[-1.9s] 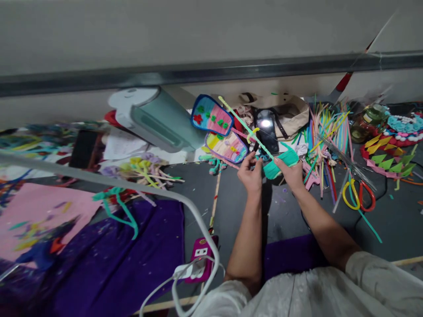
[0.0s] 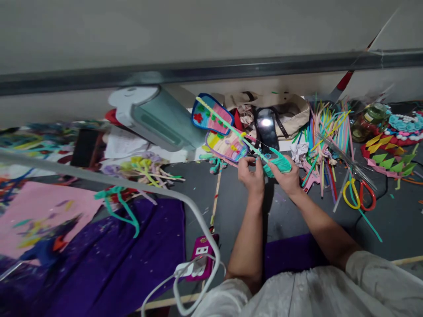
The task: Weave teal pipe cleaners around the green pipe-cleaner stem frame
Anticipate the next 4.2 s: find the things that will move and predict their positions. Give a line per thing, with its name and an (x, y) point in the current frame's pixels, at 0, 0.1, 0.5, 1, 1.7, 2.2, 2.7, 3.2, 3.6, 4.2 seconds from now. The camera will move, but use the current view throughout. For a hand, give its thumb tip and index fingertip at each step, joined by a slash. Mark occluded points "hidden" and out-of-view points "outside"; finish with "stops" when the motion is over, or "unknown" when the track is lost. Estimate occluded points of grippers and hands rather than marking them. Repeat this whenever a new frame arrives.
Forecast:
left hand: (259, 158)/(255, 162) (259, 158)/(256, 162) (255, 156)/(252, 161) (261, 156)/(257, 158) (259, 154)/(259, 162) (259, 156)/(258, 157) (259, 157)/(259, 157) (260, 155)/(258, 156) (260, 155)/(259, 153) (258, 158)/(259, 160)
right hand: (269, 164)/(271, 164) (270, 163)/(272, 162) (277, 157)/(279, 156) (274, 160)/(276, 161) (277, 157)/(281, 154) (274, 158)/(277, 158) (273, 159)/(276, 158) (277, 155)/(282, 148) (276, 156)/(280, 151) (279, 153)/(282, 142)

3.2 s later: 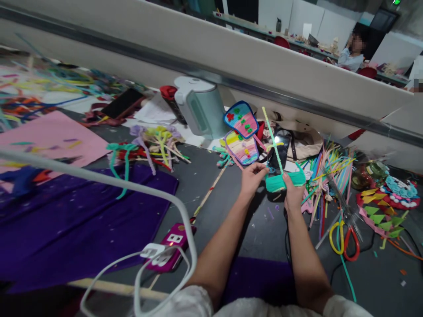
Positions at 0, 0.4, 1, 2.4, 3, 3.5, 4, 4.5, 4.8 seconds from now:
left hand: (268, 169)/(266, 169) (269, 169)/(268, 167) (269, 170)/(267, 173) (270, 169)/(266, 172) (272, 170)/(271, 172) (270, 170)/(268, 173) (277, 173)/(280, 171) (276, 171)/(280, 167) (277, 172)/(280, 166)
right hand: (284, 174)/(289, 170) (283, 174)/(286, 172) (286, 173)/(291, 165) (287, 174)/(290, 167) (287, 174)/(292, 169) (286, 175)/(291, 169) (303, 171)/(298, 173) stops

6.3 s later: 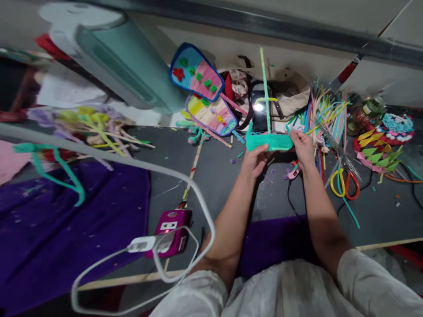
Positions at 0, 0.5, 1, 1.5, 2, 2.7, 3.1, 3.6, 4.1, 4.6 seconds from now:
green pipe-cleaner stem frame with teal weaving: (269, 140) (271, 140) (270, 136) (271, 138) (271, 136) (274, 135) stops
teal pipe cleaner: hidden hidden hidden hidden (320, 117) (322, 120) (318, 122) (309, 124) (299, 126) (288, 127)
left hand: (270, 145)/(267, 135) (260, 136)/(263, 130) (249, 129)/(261, 126) (266, 139)/(264, 126) (266, 137)/(262, 123) (269, 135)/(263, 119) (271, 137)/(257, 114) (272, 137)/(261, 116) (271, 135)/(259, 116) (273, 138)/(265, 121)
right hand: (288, 132)/(286, 135) (304, 128)/(301, 130) (318, 140)/(313, 138) (312, 141)/(306, 142) (345, 115)/(345, 116) (352, 113)/(352, 120) (347, 112)/(347, 120) (332, 113)/(332, 122) (317, 115)/(320, 122) (300, 121)/(303, 125)

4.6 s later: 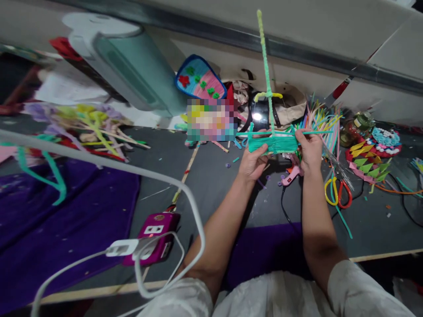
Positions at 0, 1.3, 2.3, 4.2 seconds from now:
green pipe-cleaner stem frame with teal weaving: (273, 141) (268, 138) (268, 140) (277, 151)
teal pipe cleaner: (284, 134) (275, 134) (272, 134) (278, 145)
left hand: (270, 143)/(263, 127) (265, 140)/(260, 131) (264, 140)/(260, 133) (274, 151)/(257, 142)
right hand: (295, 128)/(298, 133) (298, 126)/(296, 136) (295, 131)/(295, 134) (280, 135)/(285, 145)

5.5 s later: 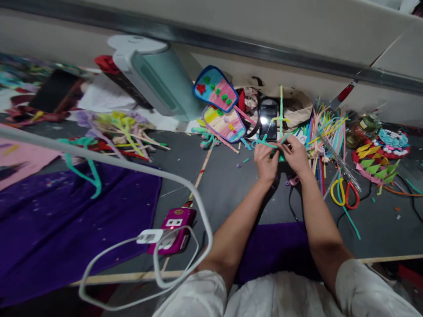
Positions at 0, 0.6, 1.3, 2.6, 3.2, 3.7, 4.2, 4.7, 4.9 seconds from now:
teal pipe cleaner: (278, 146) (266, 143) (273, 138) (274, 141) (275, 139) (277, 139) (280, 138) stops
left hand: (279, 148)/(281, 148) (266, 141)/(265, 144) (269, 136)/(253, 132) (274, 140)/(269, 141) (274, 139)/(268, 140) (267, 138)/(266, 138) (266, 139)/(268, 139) (266, 133)/(266, 137) (262, 130)/(266, 134)
right hand: (279, 143)/(277, 145) (281, 140)/(280, 143) (286, 133)/(286, 139) (280, 138)/(286, 137) (286, 135)/(289, 137) (294, 134)/(295, 139) (298, 133)/(298, 139) stops

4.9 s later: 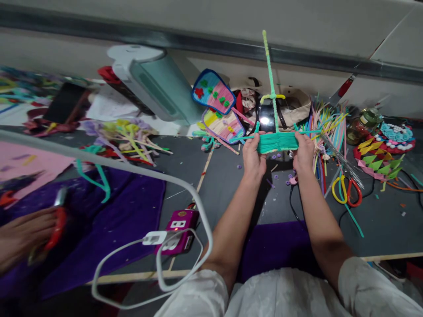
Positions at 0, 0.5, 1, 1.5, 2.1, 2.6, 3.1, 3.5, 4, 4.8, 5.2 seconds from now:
left hand: (259, 130)/(263, 134) (266, 132)/(270, 133) (266, 131)/(268, 133) (266, 132)/(269, 134) (267, 132)/(269, 132) (267, 131)/(270, 134) (268, 132)/(271, 135) (262, 131)/(264, 132) (265, 131)/(267, 132) (257, 129)/(257, 132) (258, 127)/(257, 135)
right hand: (295, 131)/(294, 135) (296, 130)/(294, 135) (297, 129)/(297, 138) (297, 131)/(298, 133) (300, 129)/(303, 133) (296, 128)/(297, 132) (292, 128)/(297, 133) (304, 126)/(306, 132) (299, 128)/(302, 134) (308, 127)/(310, 134) (310, 127)/(311, 133)

